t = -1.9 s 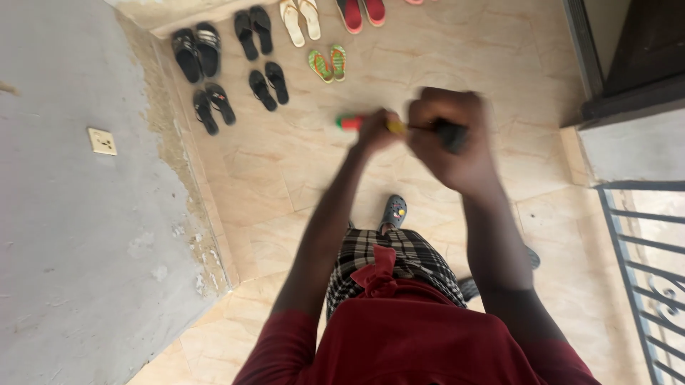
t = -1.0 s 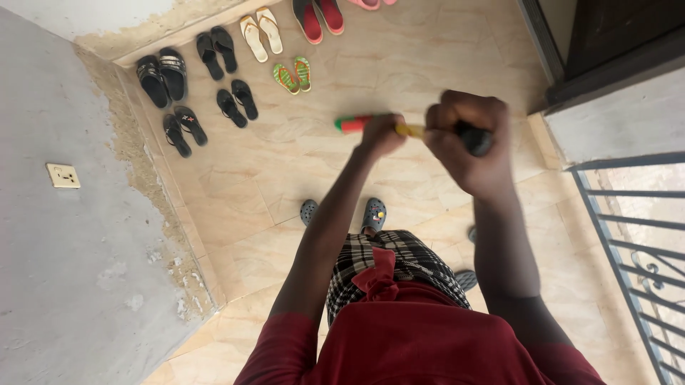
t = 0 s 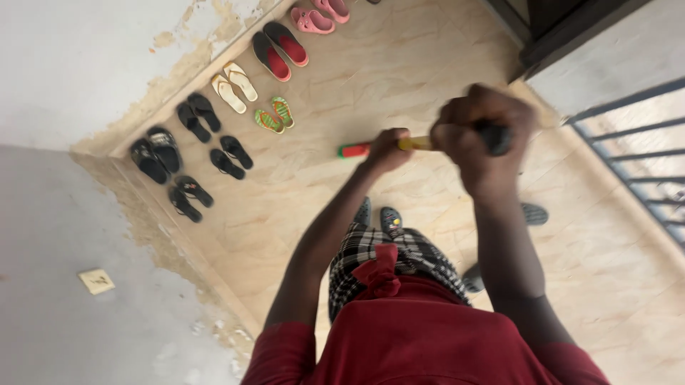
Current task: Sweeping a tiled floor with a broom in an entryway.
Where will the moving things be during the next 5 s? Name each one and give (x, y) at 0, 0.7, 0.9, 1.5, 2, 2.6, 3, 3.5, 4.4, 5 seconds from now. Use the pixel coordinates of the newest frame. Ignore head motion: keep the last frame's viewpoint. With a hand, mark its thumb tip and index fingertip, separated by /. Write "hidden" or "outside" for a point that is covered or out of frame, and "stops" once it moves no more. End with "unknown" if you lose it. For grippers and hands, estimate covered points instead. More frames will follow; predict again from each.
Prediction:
broom with yellow handle and red-green head: (409, 143) (414, 97) (431, 117) (450, 79) (522, 104) (547, 83) (617, 83) (605, 79) (602, 97) (650, 117)
left hand: (411, 148)/(406, 148) (427, 102)/(411, 104) (432, 131)/(427, 133) (461, 91)/(444, 88) (502, 130)/(487, 132) (521, 112)/(512, 109) (571, 115)/(558, 113) (572, 110)/(563, 105) (573, 134)/(555, 135) (592, 149)/(586, 143)
right hand: (454, 127)/(468, 141) (425, 106)/(432, 110) (474, 82)/(491, 103) (474, 85)/(482, 91) outside (661, 30)/(662, 48) outside outside outside outside

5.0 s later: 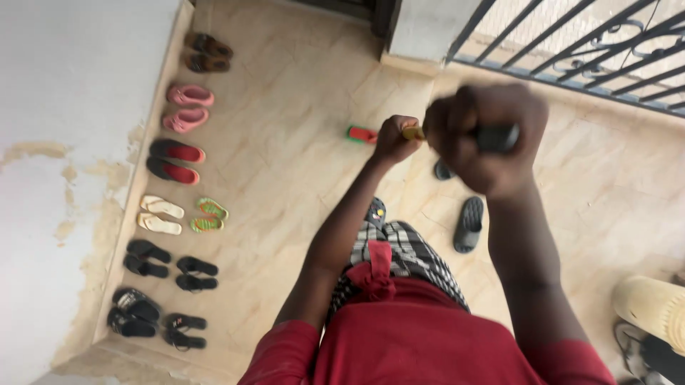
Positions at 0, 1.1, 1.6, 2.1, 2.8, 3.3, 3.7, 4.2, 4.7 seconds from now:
broom with yellow handle and red-green head: (411, 133) (313, 156) (296, 210) (256, 193) (299, 280) (265, 254) (284, 316) (288, 273) (328, 314)
left hand: (424, 141)/(419, 136) (339, 131)/(333, 138) (337, 193)/(328, 193) (283, 152)/(271, 169) (322, 233)/(315, 240) (284, 216)/(277, 221) (315, 261)/(310, 262) (322, 223)/(316, 221) (360, 256)/(350, 256)
right hand: (458, 136)/(476, 136) (299, 211)/(310, 211) (251, 258)/(289, 255) (241, 258)/(249, 257) (293, 384)/(327, 381) (254, 317)/(263, 319) outside (253, 382)/(272, 378) outside

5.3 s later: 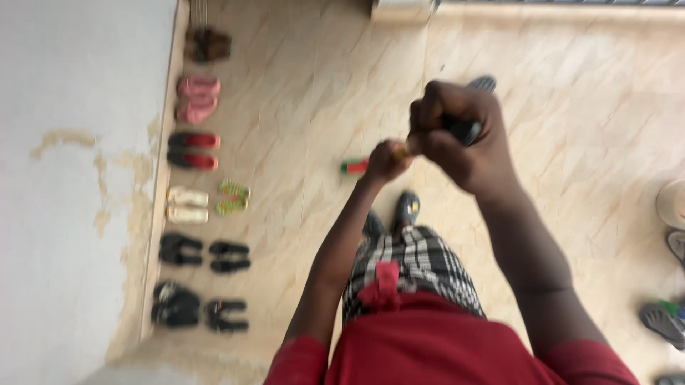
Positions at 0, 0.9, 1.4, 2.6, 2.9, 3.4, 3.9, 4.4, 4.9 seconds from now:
broom with yellow handle and red-green head: (400, 153) (389, 153) (371, 127) (388, 206) (424, 223) (357, 224) (355, 284) (347, 308) (325, 327)
left hand: (415, 150)/(409, 150) (421, 154)/(414, 144) (383, 129)/(385, 134) (404, 169)/(399, 171) (427, 196)/(417, 185) (353, 194)/(347, 199) (359, 232)/(353, 237) (347, 254)/(346, 257) (320, 265)/(319, 278)
right hand: (425, 135)/(451, 139) (424, 160)/(447, 159) (358, 172)/(367, 168) (447, 235)/(479, 237) (476, 279)/(504, 281) (397, 272)/(402, 273) (382, 375)/(403, 370) outside outside

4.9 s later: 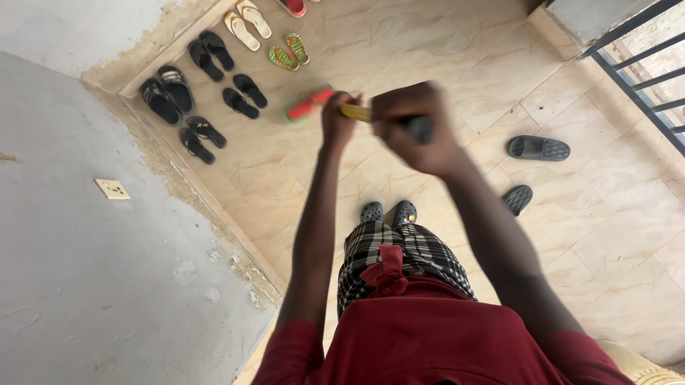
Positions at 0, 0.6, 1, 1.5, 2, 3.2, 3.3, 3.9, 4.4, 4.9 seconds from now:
broom with yellow handle and red-green head: (351, 111) (360, 162) (298, 158) (358, 194) (361, 145) (449, 217) (457, 229) (439, 201) (438, 218) (449, 235)
left hand: (364, 96)/(350, 109) (372, 161)/(362, 162) (312, 134)/(299, 146) (367, 178)/(362, 178) (366, 123)/(361, 131) (444, 196)/(438, 190) (448, 202)/(440, 193) (446, 178)/(435, 178) (437, 192)/(433, 190) (454, 216)/(448, 214)
right hand: (388, 131)/(390, 135) (375, 181)/(386, 184) (309, 197)/(326, 196) (366, 199)/(408, 217) (374, 197)/(392, 198) (519, 261)/(552, 278) (556, 299)/(568, 317) (486, 272)/(503, 275) (484, 303)/(497, 314) (489, 295)/(531, 310)

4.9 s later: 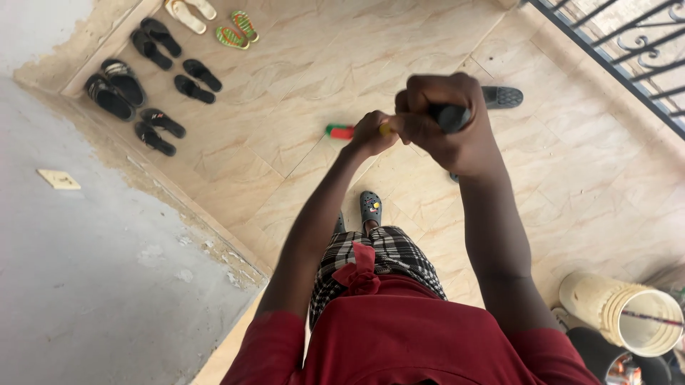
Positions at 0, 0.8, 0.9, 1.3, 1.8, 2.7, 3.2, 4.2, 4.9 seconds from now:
broom with yellow handle and red-green head: (385, 128) (387, 124) (386, 136) (333, 132) (287, 152) (232, 187) (196, 192) (177, 231) (226, 225)
left hand: (402, 132)/(397, 134) (413, 132)/(406, 130) (398, 138)/(402, 138) (354, 120)/(341, 127) (327, 132)/(323, 136) (257, 155)/(262, 155) (218, 159)/(216, 177) (197, 193)/(195, 208) (271, 195)/(260, 197)
right hand: (398, 122)/(437, 125) (391, 126)/(426, 131) (382, 131)/(428, 138) (333, 179)/(362, 187) (284, 167)/(317, 161) (212, 220)/(219, 219) (177, 235)/(196, 231) (175, 281)/(183, 270) (196, 283)/(223, 271)

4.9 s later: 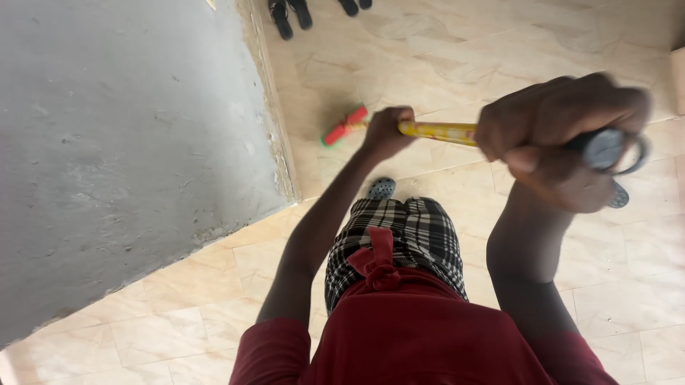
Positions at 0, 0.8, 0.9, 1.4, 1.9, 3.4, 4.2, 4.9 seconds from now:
broom with yellow handle and red-green head: (415, 128) (493, 177) (488, 170) (516, 209) (542, 203) (494, 244) (434, 235) (365, 218)
left hand: (419, 133)/(409, 129) (484, 174)/(467, 170) (473, 162)/(460, 157) (496, 193)/(490, 190) (519, 173)/(511, 169) (480, 201)/(467, 207) (432, 206)/(426, 198) (368, 178)/(362, 184)
right hand: (522, 151)/(561, 158) (658, 218)/(682, 218) (616, 214)/(677, 223) (647, 269)/(672, 272) (619, 294)/(622, 296) (614, 365)/(671, 382) (469, 293)/(513, 304) (387, 331)/(411, 331)

